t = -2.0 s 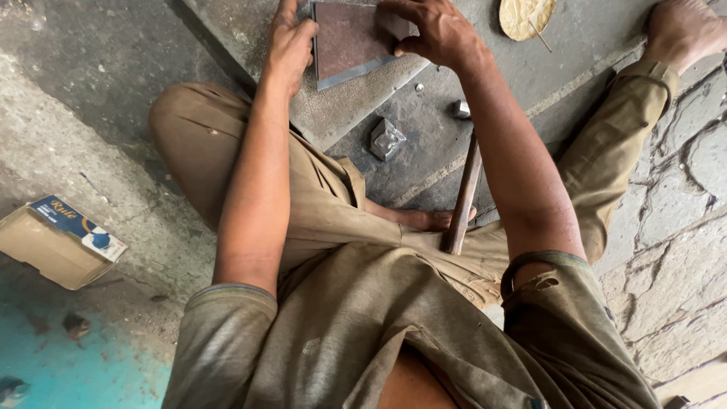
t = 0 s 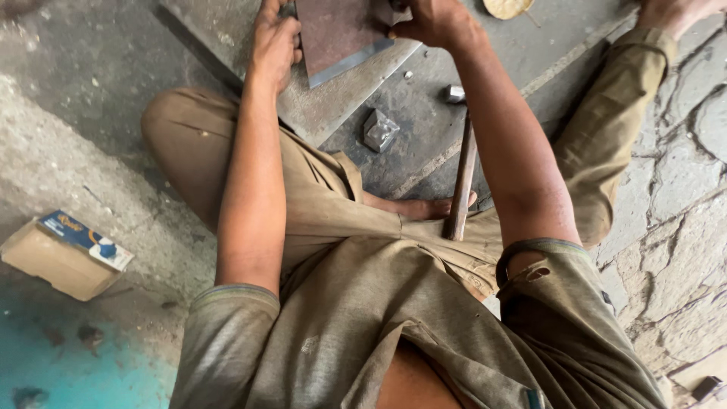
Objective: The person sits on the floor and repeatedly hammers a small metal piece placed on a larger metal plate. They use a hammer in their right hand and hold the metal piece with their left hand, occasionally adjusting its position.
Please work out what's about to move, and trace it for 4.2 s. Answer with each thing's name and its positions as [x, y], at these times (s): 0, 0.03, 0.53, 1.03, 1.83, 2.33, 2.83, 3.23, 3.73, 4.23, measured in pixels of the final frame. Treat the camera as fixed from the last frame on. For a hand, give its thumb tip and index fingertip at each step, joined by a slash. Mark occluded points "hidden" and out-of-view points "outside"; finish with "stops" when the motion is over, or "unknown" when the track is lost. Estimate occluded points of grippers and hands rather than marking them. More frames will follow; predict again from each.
blue-grey tapered metal sheet: [346, 62] [348, 63] [346, 39] [373, 27] [304, 9] [327, 17] outside stops
rusty brown tapered sheet: [343, 31] [344, 31] [539, 98] [526, 108] stops
ball-peen hammer with wooden handle: [466, 161] [466, 161] [466, 161] [466, 161] [465, 163] [462, 158] [461, 159] [475, 159] [410, 28] outside
small shiny metal block: [381, 131] [381, 131] [381, 131] [381, 131] [381, 131] [381, 131] [383, 135] [373, 88] outside outside
left hand: [297, 27]/outside [297, 25]/outside [316, 16]/[312, 0] [321, 32]/[316, 33] [308, 42]/outside [327, 42]/outside [372, 116]/[373, 106] [363, 111]/[349, 63] outside outside
right hand: [395, 36]/[397, 3] [395, 36]/[397, 3] [563, 131]/[570, 123] [475, 161]/[505, 145] [460, 170]/[449, 161] [464, 162]/[447, 155] [465, 162]/[446, 155] [463, 167]/[465, 168] [408, 55]/[406, 60] [559, 0]/[512, 2]

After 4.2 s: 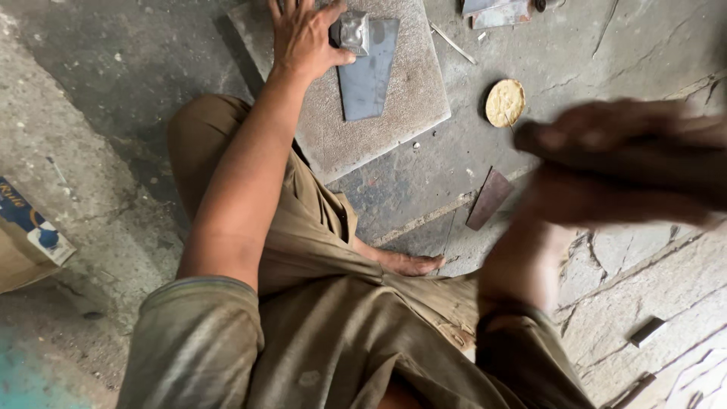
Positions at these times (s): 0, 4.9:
ball-peen hammer with wooden handle: [665, 165] [452, 108]
right hand: [557, 147]/[522, 137] [441, 143]/[432, 154]

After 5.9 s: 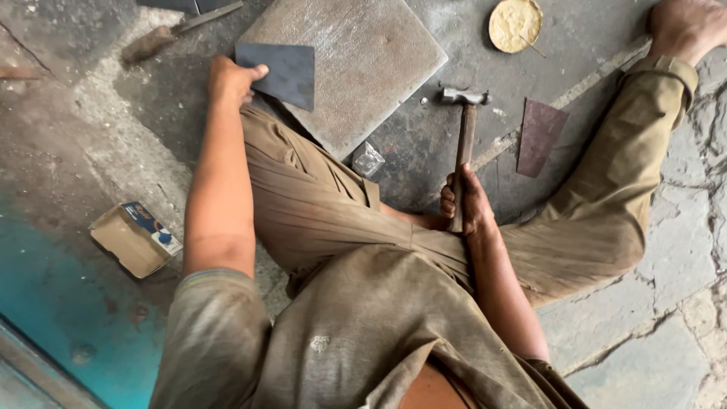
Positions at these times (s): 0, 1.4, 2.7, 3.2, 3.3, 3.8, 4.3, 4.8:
blue-grey tapered metal sheet: [278, 73] [357, 88] [306, 39] stops
ball-peen hammer with wooden handle: [463, 156] [459, 169] [466, 157] outside [617, 36] outside [466, 23] [426, 77]
small shiny metal block: [367, 159] [367, 159] [382, 136] [335, 26] [336, 27] [340, 35] [345, 52] [349, 81]
left hand: [260, 69]/[237, 64] [332, 101]/[327, 98] [369, 156]/[369, 120] [346, 52]/[325, 12] unknown
right hand: [468, 165]/[450, 183] [461, 174]/[445, 191] [460, 160]/[456, 167] [514, 44]/[491, 47] [532, 41]/[502, 38] [483, 18]/[467, 43] [450, 61]/[442, 74] [427, 108]/[422, 121]

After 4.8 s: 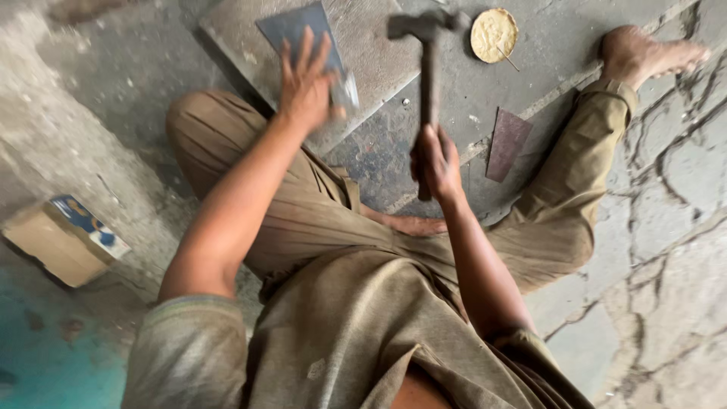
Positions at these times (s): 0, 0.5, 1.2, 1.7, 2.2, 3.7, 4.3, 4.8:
blue-grey tapered metal sheet: [304, 48] [352, 61] [455, 125] [414, 105] [322, 31] outside stops
ball-peen hammer with wooden handle: [429, 100] [443, 173] [439, 177] [440, 166] [440, 168] [452, 163] [575, 15] outside
small shiny metal block: [344, 91] [382, 173] [382, 173] [382, 173] [382, 173] [380, 46] outside outside
left hand: [353, 109]/[336, 78] [328, 81]/outside [371, 131]/[364, 129] [375, 117]/[371, 110] [284, 23]/[266, 15] [374, 71]/[362, 36] [341, 7]/outside unknown
right hand: [429, 133]/[420, 143] [445, 176]/[427, 191] [435, 179]/[423, 192] [439, 175]/[426, 186] [438, 176]/[424, 186] [441, 174]/[440, 180] [561, 39]/[561, 65] [431, 35]/[431, 48]

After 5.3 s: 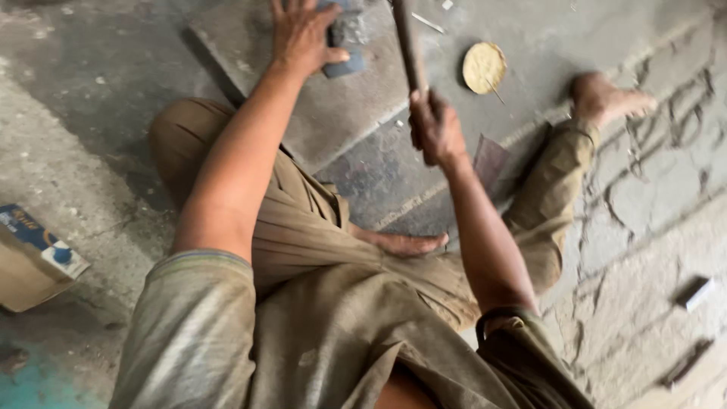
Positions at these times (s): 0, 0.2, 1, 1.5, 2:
blue-grey tapered metal sheet: [340, 41] [340, 41] [374, 81] [390, 100] [423, 161]
ball-peen hammer with wooden handle: [411, 59] [583, 84] [432, 195] [433, 185] [431, 188]
small shiny metal block: [348, 30] [352, 49] [355, 151] stops
left hand: [345, 53]/[334, 1] [345, 71]/[337, 25] unknown
right hand: [408, 92]/[406, 107] [488, 124]/[476, 129] [437, 202]/[418, 216] [435, 196]/[417, 207] [431, 199]/[414, 211]

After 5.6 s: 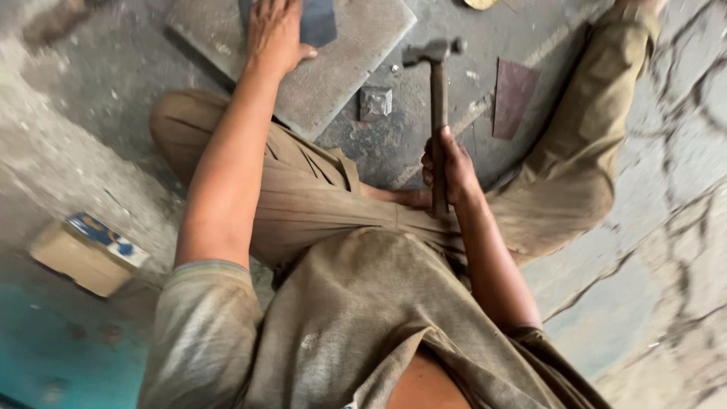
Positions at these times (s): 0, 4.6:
ball-peen hammer with wooden handle: [438, 123] [398, 104]
right hand: [447, 128]/[430, 146] [390, 126]/[388, 133]

